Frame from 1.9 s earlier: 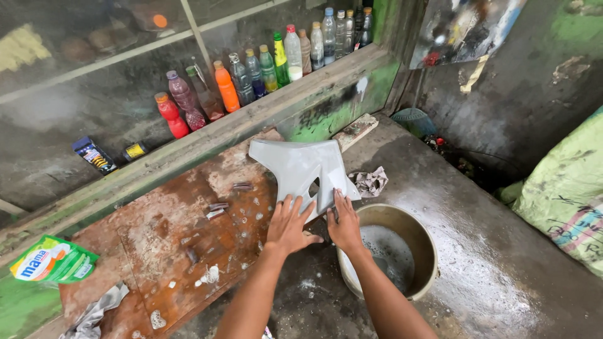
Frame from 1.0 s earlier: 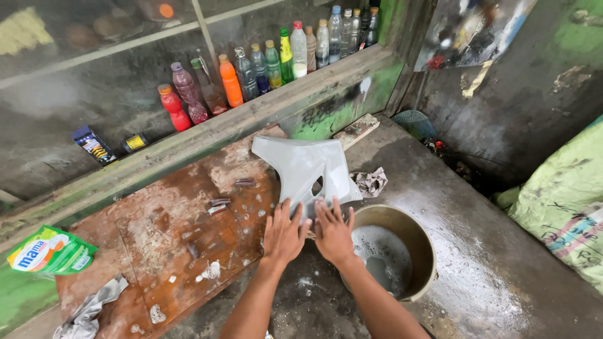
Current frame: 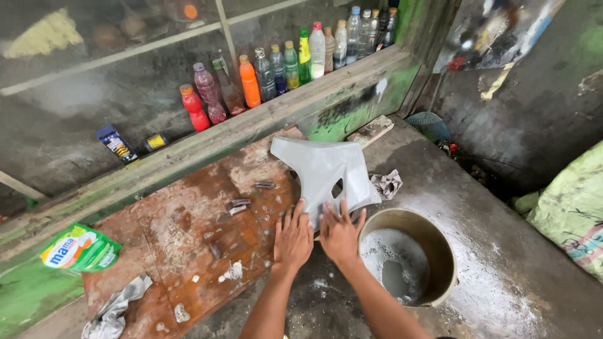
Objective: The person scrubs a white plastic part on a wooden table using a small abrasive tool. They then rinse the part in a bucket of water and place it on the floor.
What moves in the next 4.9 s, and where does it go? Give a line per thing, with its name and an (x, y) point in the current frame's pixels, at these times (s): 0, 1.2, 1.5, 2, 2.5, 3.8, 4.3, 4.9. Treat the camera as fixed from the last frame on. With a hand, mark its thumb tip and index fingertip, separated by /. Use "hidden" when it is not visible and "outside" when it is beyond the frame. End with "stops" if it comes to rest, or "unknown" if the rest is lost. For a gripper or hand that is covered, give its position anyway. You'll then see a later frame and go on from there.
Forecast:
left hand: (309, 225)/(305, 222) (308, 225)/(310, 203) stops

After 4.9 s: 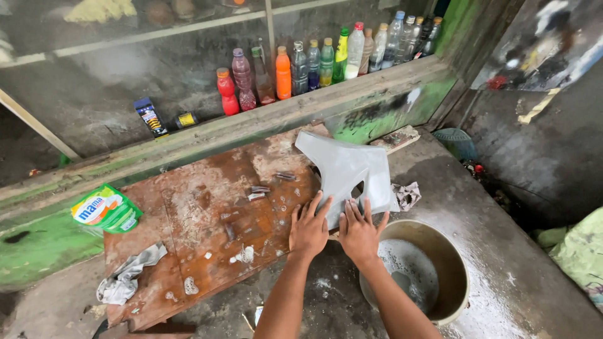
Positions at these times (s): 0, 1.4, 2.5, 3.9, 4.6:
left hand: (323, 220)/(331, 199) (324, 220)/(331, 200) (323, 219)/(331, 199) (318, 217)/(329, 199) (341, 192)/(321, 181)

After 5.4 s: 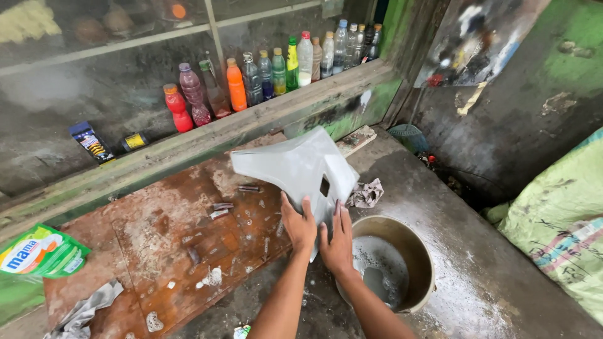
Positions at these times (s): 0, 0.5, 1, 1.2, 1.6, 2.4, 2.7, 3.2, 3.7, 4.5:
white plastic fairing panel: (303, 169) (289, 180) stops
left hand: (307, 200)/(282, 193) (300, 205)/(272, 199) (296, 211)/(294, 189) stops
right hand: (322, 225)/(336, 204) (322, 223)/(326, 198) (311, 232)/(308, 211) (312, 225)/(310, 203) (312, 222)/(310, 200) (314, 229)/(310, 208) (315, 219)/(312, 199) (315, 221)/(313, 201) (315, 221)/(313, 200) (315, 226)/(313, 206)

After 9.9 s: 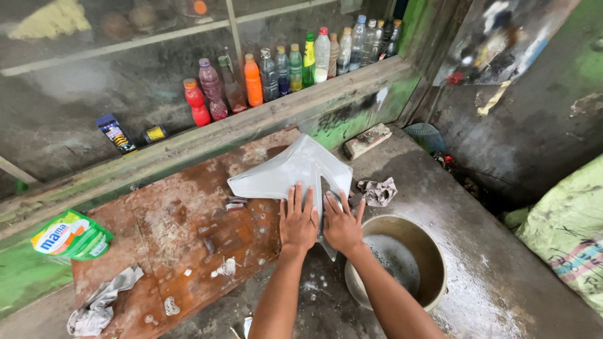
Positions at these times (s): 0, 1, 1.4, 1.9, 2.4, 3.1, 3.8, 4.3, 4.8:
right hand: (327, 217)/(326, 197) (327, 222)/(326, 202) (329, 229)/(327, 210) (331, 228)/(328, 207) (329, 225)/(330, 204) (341, 227)/(345, 225) (350, 230)/(333, 206) (351, 223)/(333, 195) (345, 245)/(333, 212)

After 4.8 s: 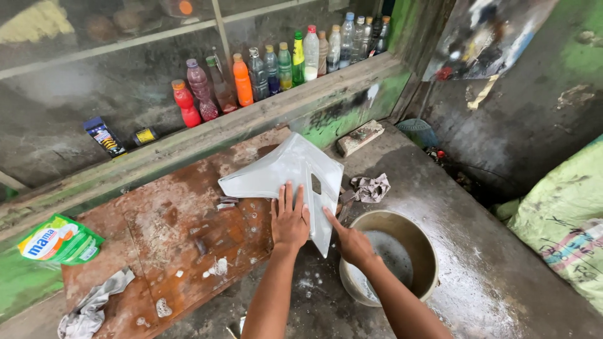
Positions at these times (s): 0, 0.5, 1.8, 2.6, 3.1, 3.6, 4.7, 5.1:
small piece of sandpaper: hidden hidden hidden (331, 217) (325, 215) (322, 203) (327, 212) (326, 207)
right hand: (338, 242)/(325, 210) (340, 231)/(319, 209) (339, 225)/(341, 215) (324, 219)/(325, 212) (320, 223)/(318, 218) (318, 225)/(315, 204) (318, 226)/(316, 209) (320, 220)/(318, 204)

